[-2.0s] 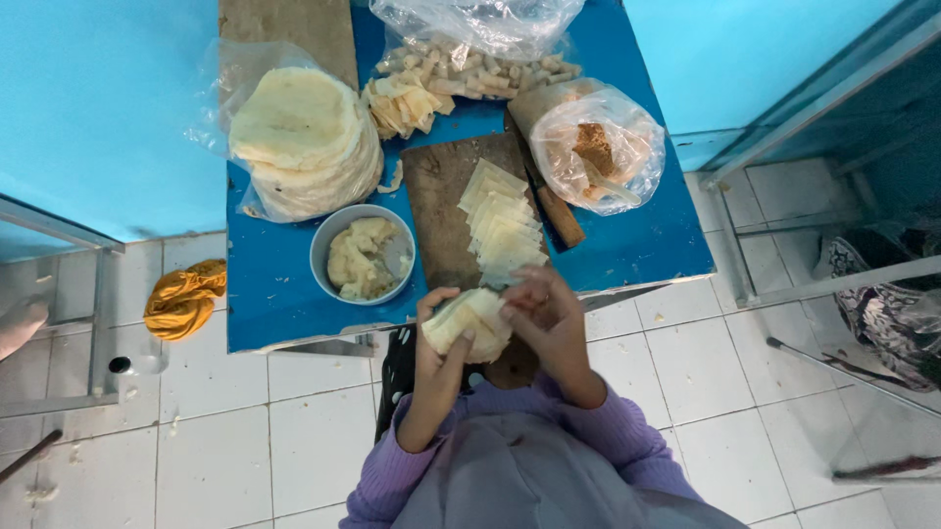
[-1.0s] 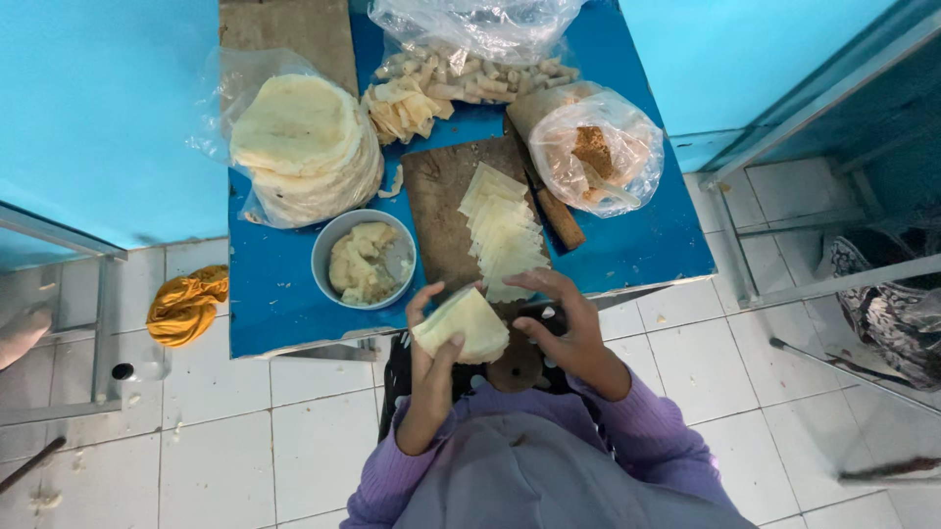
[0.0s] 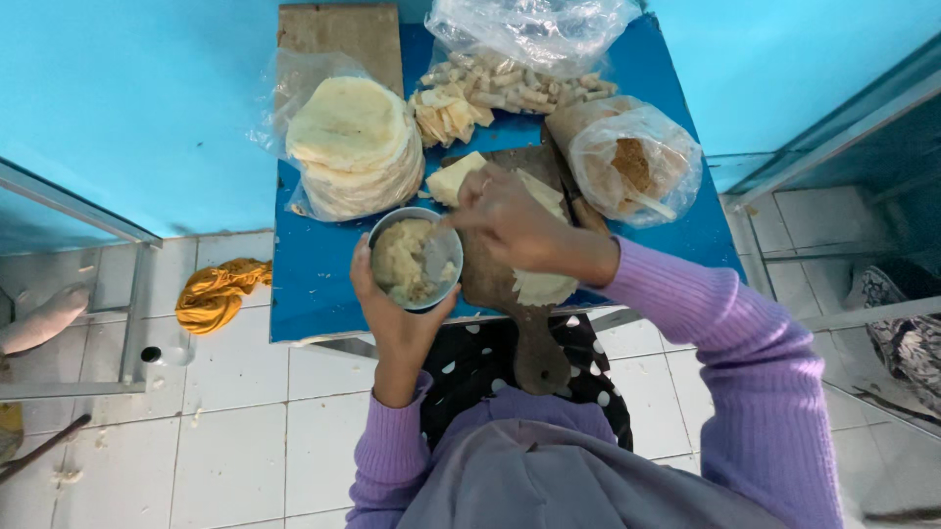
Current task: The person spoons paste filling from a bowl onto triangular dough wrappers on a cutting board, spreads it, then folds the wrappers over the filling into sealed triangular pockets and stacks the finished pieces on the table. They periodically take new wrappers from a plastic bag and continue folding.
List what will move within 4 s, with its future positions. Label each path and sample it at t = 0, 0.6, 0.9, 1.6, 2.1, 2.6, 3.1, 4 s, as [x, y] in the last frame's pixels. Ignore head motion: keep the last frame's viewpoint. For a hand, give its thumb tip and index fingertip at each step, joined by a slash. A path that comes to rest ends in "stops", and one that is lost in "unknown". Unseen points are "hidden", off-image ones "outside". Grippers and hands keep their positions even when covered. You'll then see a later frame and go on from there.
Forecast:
left hand: [457, 286]/[364, 246] [459, 291]/[391, 267] [458, 287]/[390, 265] [459, 290]/[396, 270] [459, 289]/[386, 266] [460, 297]/[411, 273] [525, 319]/[526, 289] [525, 310]/[523, 295]
right hand: [485, 237]/[446, 228] [477, 286]/[458, 271] [495, 265]/[448, 259] [498, 268]/[462, 251] [487, 274]/[460, 273] [559, 259]/[535, 244] [537, 307]/[550, 250] [553, 299]/[526, 246]

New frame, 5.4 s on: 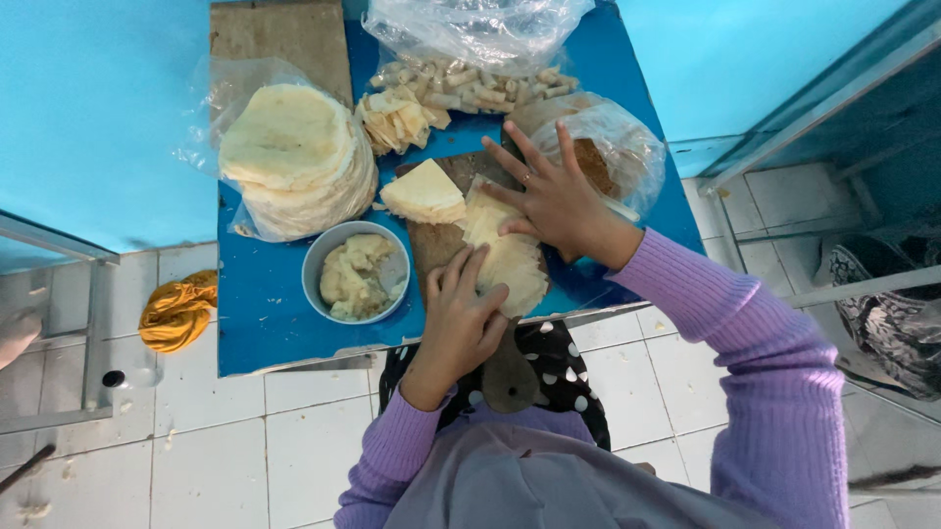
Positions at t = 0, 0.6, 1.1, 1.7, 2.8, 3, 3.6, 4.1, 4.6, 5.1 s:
small plastic spoon: hidden hidden [609, 200] [613, 190] [531, 298] [530, 301] [633, 232] [610, 213] stops
single dough wrapper: [519, 291] [519, 291] [519, 291] [504, 309] stops
left hand: [496, 312]/[502, 296] [494, 307]/[480, 291] [490, 306]/[478, 307] [474, 321]/[463, 309] [473, 325]/[479, 307] [474, 329]/[483, 305] [474, 325]/[475, 300] [480, 327]/[482, 312] [489, 334]/[493, 317] [490, 334]/[492, 317]
right hand: [495, 237]/[481, 187] [595, 186]/[582, 141] [604, 205]/[619, 160] [614, 194]/[630, 170] [545, 306]/[571, 274] [545, 306]/[571, 274] [632, 236]/[677, 219] [524, 318]/[569, 270] [510, 324]/[538, 305] [509, 339]/[525, 312]

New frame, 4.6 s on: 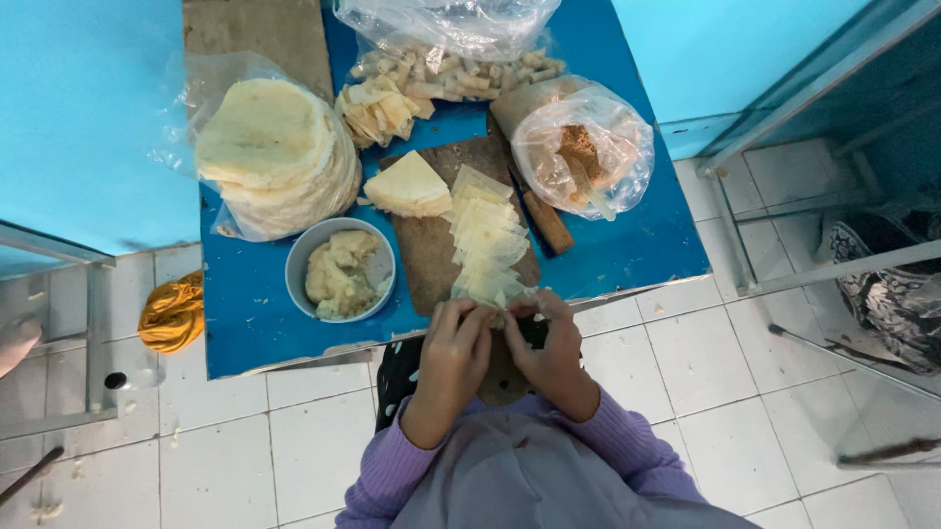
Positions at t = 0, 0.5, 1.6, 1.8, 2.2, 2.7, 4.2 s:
single dough wrapper: [494, 309] [493, 309] [485, 302] [485, 301] [489, 300] [483, 296] [513, 30]
left hand: [483, 325]/[487, 309] [484, 325]/[486, 309] [481, 311]/[481, 304] [483, 318]/[481, 307] [475, 307]/[480, 296] [472, 298]/[471, 287] [490, 303]/[448, 250]
right hand: [505, 315]/[531, 295] [503, 330]/[518, 302] [503, 310]/[497, 276] [502, 315]/[495, 277] [500, 296]/[491, 259] [491, 295]/[483, 268] [545, 62]/outside

